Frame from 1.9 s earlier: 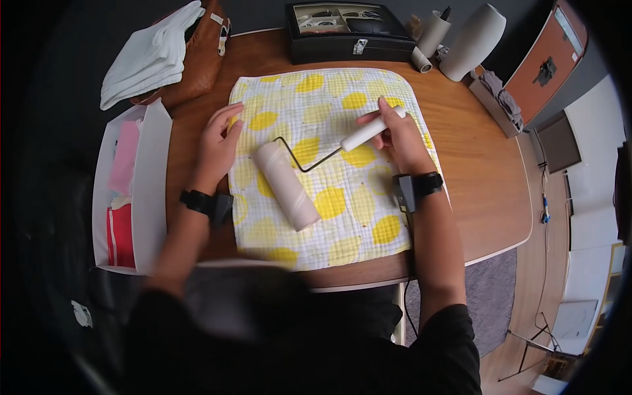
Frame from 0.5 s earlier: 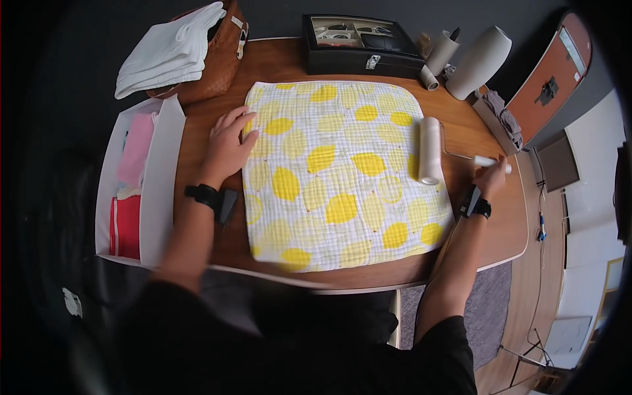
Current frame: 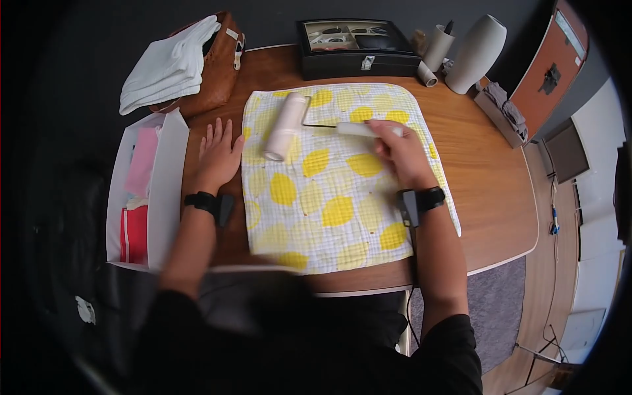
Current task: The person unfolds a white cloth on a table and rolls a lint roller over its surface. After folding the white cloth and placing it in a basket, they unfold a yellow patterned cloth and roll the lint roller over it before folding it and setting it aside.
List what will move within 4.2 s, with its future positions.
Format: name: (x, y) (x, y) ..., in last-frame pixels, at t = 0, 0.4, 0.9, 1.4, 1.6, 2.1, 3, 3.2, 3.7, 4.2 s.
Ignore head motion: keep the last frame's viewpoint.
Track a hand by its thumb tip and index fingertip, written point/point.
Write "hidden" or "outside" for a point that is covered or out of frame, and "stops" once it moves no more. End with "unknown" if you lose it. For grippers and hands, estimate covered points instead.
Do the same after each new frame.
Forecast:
white lint roller with handle: (286, 126) (418, 139) (264, 132) (326, 125) (261, 132) (328, 124) (307, 115) (308, 116) (342, 113) (404, 122)
right hand: (378, 125)/(372, 129) (489, 129)/(479, 133) (353, 96)/(352, 112) (402, 94)/(395, 103) (347, 106)/(341, 113) (398, 94)/(389, 103) (387, 97)/(378, 102) (396, 95)/(387, 103) (430, 95)/(420, 104) (482, 122)/(476, 124)

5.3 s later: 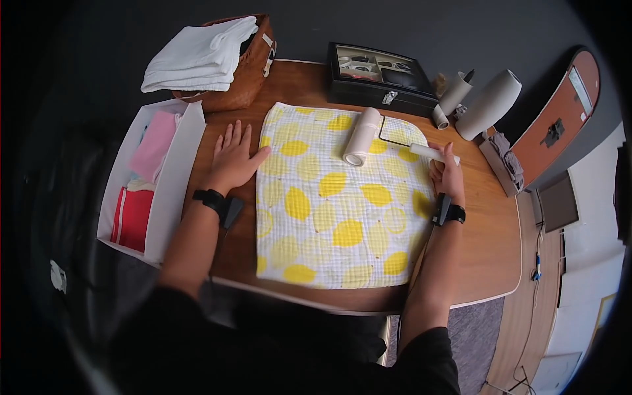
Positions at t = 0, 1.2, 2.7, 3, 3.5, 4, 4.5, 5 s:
white lint roller with handle: (362, 136) (394, 164) (346, 163) (309, 162) (296, 163) (297, 163) (289, 163) (313, 162)
right hand: (453, 143)/(443, 153) (473, 158)/(470, 163) (436, 136)/(426, 144) (409, 136)/(395, 141) (395, 163)/(381, 140) (394, 164)/(380, 141) (382, 157)/(369, 143) (403, 151)/(389, 138)

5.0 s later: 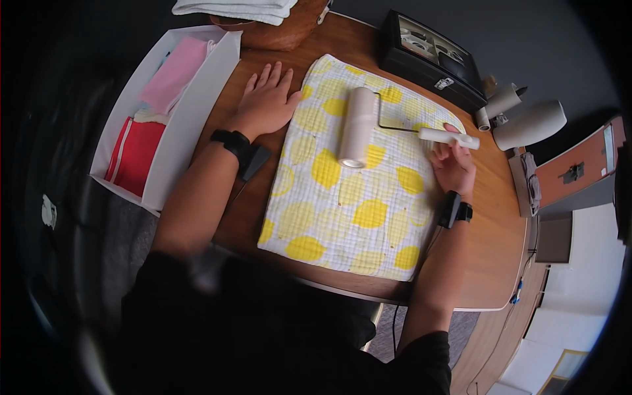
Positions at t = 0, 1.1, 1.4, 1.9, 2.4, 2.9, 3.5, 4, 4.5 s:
white lint roller with handle: (357, 126) (350, 123) (372, 129) (338, 120) (411, 142) (413, 142) (369, 116) (463, 171) (480, 170)
right hand: (456, 143)/(443, 126) (447, 125)/(431, 131) (465, 131)/(452, 136) (439, 125)/(424, 127) (495, 153)/(487, 152) (496, 156)/(487, 158) (465, 129)/(456, 136) (524, 208)/(515, 204) (520, 225)/(506, 219)

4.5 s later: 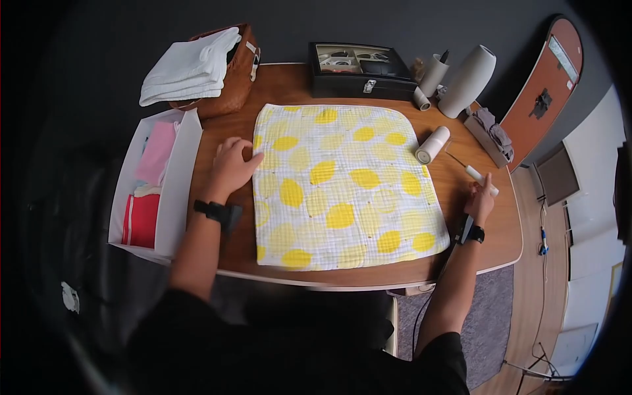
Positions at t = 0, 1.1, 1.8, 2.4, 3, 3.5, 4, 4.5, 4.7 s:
white lint roller with handle: (433, 144) (345, 110) (345, 110) (345, 110) (345, 110) (345, 110) (345, 110) (364, 113) (407, 103)
yellow lemon-patterned cloth: (340, 185) (329, 195) (327, 194) (340, 176) (331, 204) (336, 198) (334, 191) (329, 191) (329, 191)
left hand: (262, 157)/(247, 148) (250, 190)/(250, 167) (250, 185)/(248, 168) (194, 156)/(187, 149) (241, 155)/(234, 150) (252, 147)/(247, 144) (259, 151)/(251, 133) (294, 178)/(287, 145) (289, 174)/(285, 145)
right hand: (493, 174)/(479, 176) (414, 175)/(412, 159) (411, 176)/(407, 158) (480, 175)/(490, 158) (428, 154)/(431, 148) (422, 151)/(424, 145) (418, 136)/(420, 132) (406, 129)/(413, 125) (442, 133)/(451, 128)

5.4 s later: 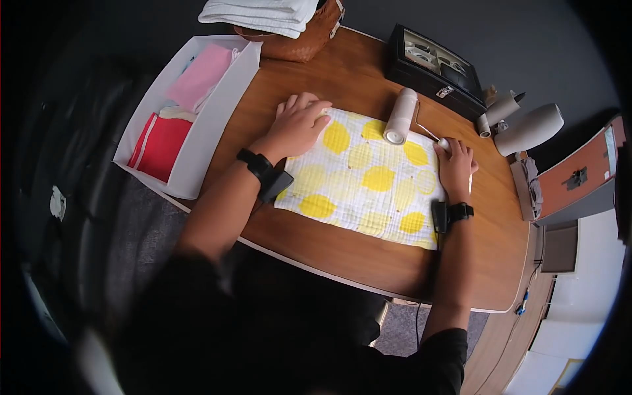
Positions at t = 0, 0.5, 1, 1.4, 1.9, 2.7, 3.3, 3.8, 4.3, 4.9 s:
white lint roller with handle: (401, 117) (402, 123) (411, 119) (384, 117) (403, 178) (427, 172) (453, 182) (372, 140) (376, 140) (400, 155)
yellow lemon-patterned cloth: (365, 178) (378, 186) (383, 187) (378, 185) (378, 187) (380, 186) (382, 185) (379, 186) (369, 182) (368, 181)
left hand: (325, 119)/(327, 105) (327, 115)/(326, 111) (330, 112)/(327, 110) (330, 113)/(328, 107) (326, 109)/(323, 106) (323, 106)/(321, 105) (319, 104)/(318, 102) (314, 102)/(313, 102) stops
right hand: (435, 147)/(444, 141) (440, 156)/(450, 150) (444, 153)/(459, 147) (442, 167)/(449, 153) (481, 176)/(474, 174) (488, 171)/(478, 173) (516, 185)/(508, 184) (457, 158)/(442, 157) (461, 156)/(449, 155) (483, 163)/(471, 164)

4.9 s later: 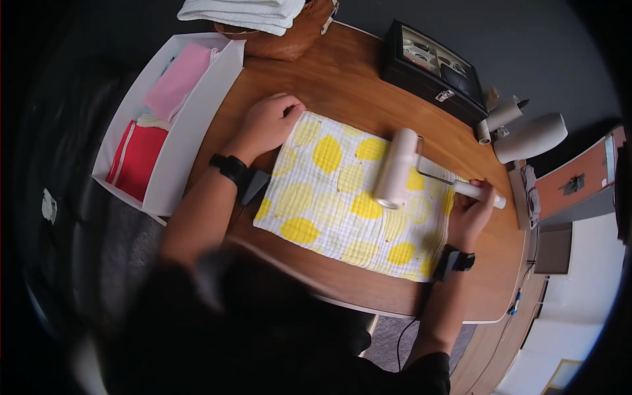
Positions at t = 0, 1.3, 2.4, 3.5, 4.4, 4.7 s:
white lint roller with handle: (396, 168) (395, 190) (279, 205) (420, 205) (455, 205) (406, 186)
yellow lemon-patterned cloth: (359, 197) (356, 199) (367, 194) (371, 204) stops
left hand: (300, 108)/(299, 109) (297, 107)/(300, 109) (299, 109)/(302, 109) (314, 121)/(302, 118) stops
right hand: (485, 178)/(472, 178) (481, 180)/(472, 187) (403, 196)/(396, 195) (500, 198)/(497, 198) (517, 213)/(508, 213) (492, 189)/(481, 196)

